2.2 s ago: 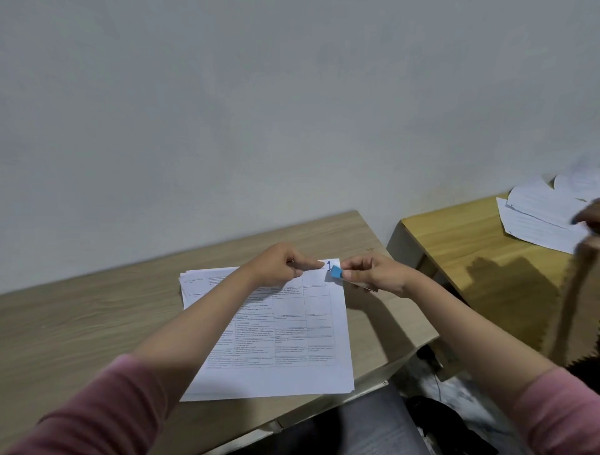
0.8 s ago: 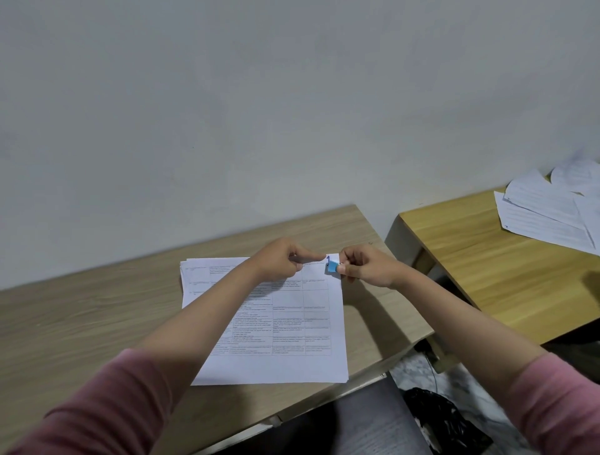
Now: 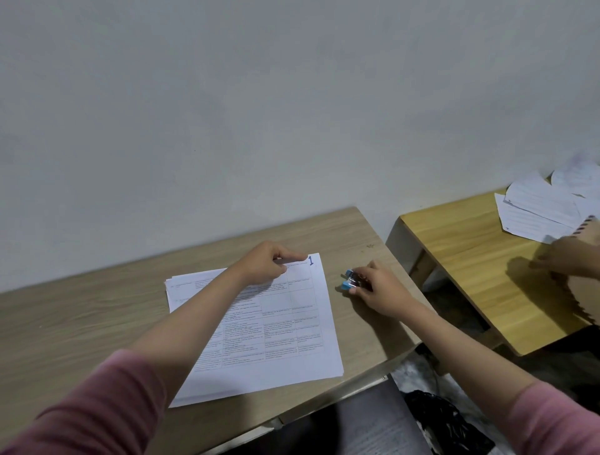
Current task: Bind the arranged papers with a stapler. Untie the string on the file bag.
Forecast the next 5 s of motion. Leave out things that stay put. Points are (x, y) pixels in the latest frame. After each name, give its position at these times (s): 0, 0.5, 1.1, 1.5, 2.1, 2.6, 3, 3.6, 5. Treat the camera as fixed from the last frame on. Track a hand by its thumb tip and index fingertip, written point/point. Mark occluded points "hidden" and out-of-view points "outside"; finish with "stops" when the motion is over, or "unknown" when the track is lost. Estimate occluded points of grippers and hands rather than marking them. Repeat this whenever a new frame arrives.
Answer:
stack of printed white papers: (251, 325) (250, 327) (237, 336) (215, 345) (233, 335) (201, 334) stops
left hand: (279, 268)/(303, 258) (277, 269)/(302, 258) (248, 273)/(266, 256) (194, 335)/(196, 305) (121, 346)/(121, 326) outside outside outside outside
right hand: (349, 288)/(352, 270) (346, 292)/(350, 272) (300, 288)/(295, 260) (271, 288)/(267, 269) (187, 303)/(189, 289) outside outside outside outside

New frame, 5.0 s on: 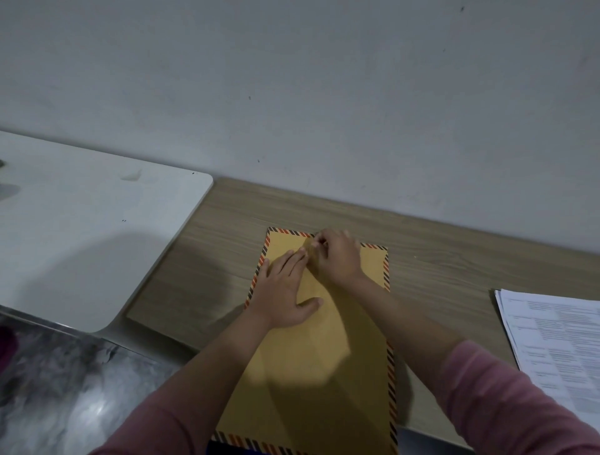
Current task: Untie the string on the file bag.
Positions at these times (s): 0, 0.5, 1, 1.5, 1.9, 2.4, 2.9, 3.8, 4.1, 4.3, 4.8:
yellow string-tie file envelope: (317, 333) (315, 332) (317, 332) (316, 332) (315, 331) (316, 332) (318, 331) (308, 343) (301, 346) (300, 345) (291, 298)
left hand: (321, 298)/(307, 253) (322, 299)/(306, 250) (322, 300)/(309, 252) (321, 300)/(308, 252) (321, 300)/(308, 253) (321, 300)/(311, 252) (320, 300)/(309, 253) (320, 315)/(317, 262) (324, 323)/(330, 269) (329, 318)/(331, 270) (334, 315)/(351, 264)
right hand: (318, 241)/(315, 246) (352, 274)/(349, 279) (353, 228)/(354, 232) (346, 252)/(342, 256) (350, 254)/(349, 252) (345, 228)/(344, 230) (330, 260)/(331, 263) (400, 249)/(396, 252) (361, 285)/(366, 264) (372, 283)/(370, 272) (406, 305)/(401, 283)

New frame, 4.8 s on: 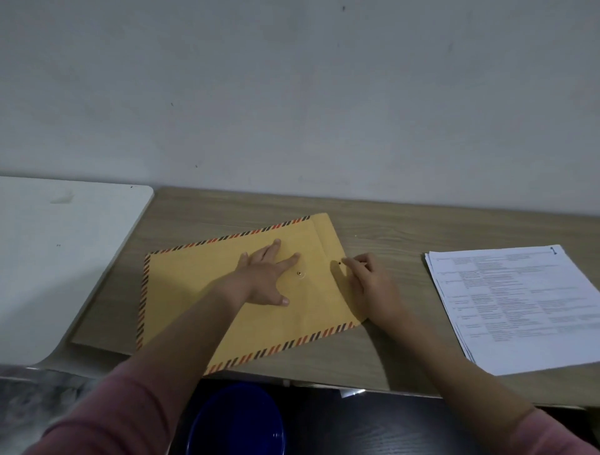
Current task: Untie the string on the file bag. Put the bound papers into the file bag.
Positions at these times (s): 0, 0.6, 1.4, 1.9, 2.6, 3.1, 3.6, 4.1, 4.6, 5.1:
stack of printed white papers: (528, 302) (528, 302) (528, 302) (528, 302) (514, 298) (520, 305) (510, 304) (507, 306) (525, 269) (505, 297)
yellow string-tie file envelope: (246, 294) (251, 284) (255, 284) (270, 278) (309, 289) (319, 292) (318, 292) (311, 297) (321, 286) (337, 285)
left hand: (287, 302)/(298, 251) (351, 293)/(308, 252) (334, 272)/(341, 264) (360, 311)/(347, 278) (389, 310)/(375, 279) (396, 308)/(383, 279) (401, 308)/(383, 279) (399, 299)/(376, 267) (404, 308)/(387, 273) (404, 304)/(402, 276)
right hand: (350, 281)/(345, 261) (356, 291)/(348, 270) (362, 292)/(349, 280) (422, 281)/(413, 269) (560, 294)/(572, 276) (589, 302)/(595, 286) (590, 313)/outside (587, 310)/(587, 282) outside (591, 299)/(577, 267)

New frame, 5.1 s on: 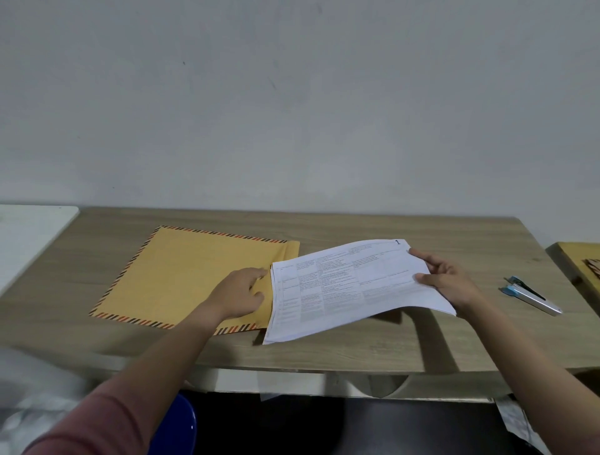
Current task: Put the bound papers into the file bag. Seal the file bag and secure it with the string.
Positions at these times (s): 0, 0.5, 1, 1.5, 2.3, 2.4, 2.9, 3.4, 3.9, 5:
stack of printed white papers: (351, 283) (346, 269) (324, 279) (322, 272) (326, 270) (324, 271) (317, 275) (314, 278) hidden hidden
yellow string-tie file envelope: (200, 278) (205, 274) (215, 275) (203, 274) (252, 270) (247, 273) (246, 281) (246, 284) (239, 292) (237, 344)
left hand: (261, 293)/(268, 270) (260, 316)/(275, 271) (274, 306)/(286, 268) (265, 288)/(269, 261) (307, 292)/(315, 253) (305, 295)/(310, 255) (316, 296)/(312, 257) (320, 293)/(312, 257) (308, 314)/(298, 276) (240, 296)/(224, 254)
right hand: (415, 280)/(407, 254) (410, 271)/(407, 245) (381, 286)/(385, 258) (386, 281)/(392, 254) (340, 272)/(346, 245) (338, 274)/(342, 248) (324, 274)/(324, 254) (328, 277)/(327, 263) (328, 290)/(331, 285) (275, 261)/(263, 249)

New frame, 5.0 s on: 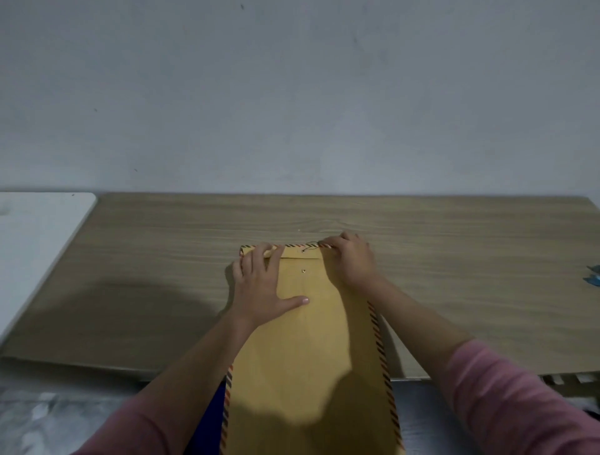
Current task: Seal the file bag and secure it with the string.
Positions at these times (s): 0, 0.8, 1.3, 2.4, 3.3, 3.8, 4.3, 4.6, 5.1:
yellow string-tie file envelope: (307, 349) (302, 333) (303, 333) (301, 332) (297, 339) (292, 342) stops
left hand: (309, 298)/(281, 249) (296, 291)/(280, 248) (297, 291)/(281, 249) (297, 290)/(280, 248) (288, 299)/(277, 248) (287, 305)/(277, 251) stops
right hand: (336, 254)/(320, 241) (314, 257)/(314, 242) (311, 254)/(307, 245) (315, 260)/(314, 259) (290, 257)/(286, 260) (284, 252)/(286, 241) (298, 251)/(307, 240) (312, 257)/(314, 253) (291, 240)/(296, 241)

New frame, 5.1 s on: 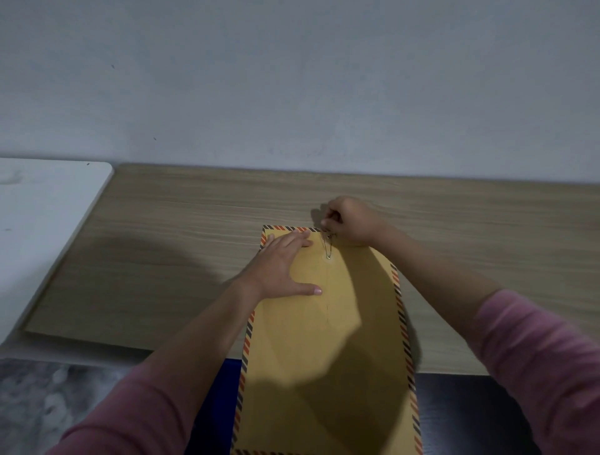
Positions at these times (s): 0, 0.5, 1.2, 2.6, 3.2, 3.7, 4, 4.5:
left hand: (320, 291)/(313, 241) (320, 289)/(312, 240) (323, 288)/(313, 238) (323, 290)/(313, 239) (324, 290)/(314, 240) (323, 290)/(313, 240) (323, 290)/(313, 241) (312, 274)/(292, 245)
right hand: (325, 222)/(329, 223) (333, 227)/(337, 224) (342, 269)/(341, 271) (372, 266)/(369, 257) (318, 228)/(324, 222) (343, 232)/(348, 234) (338, 252)/(338, 252) (361, 280)/(370, 266)

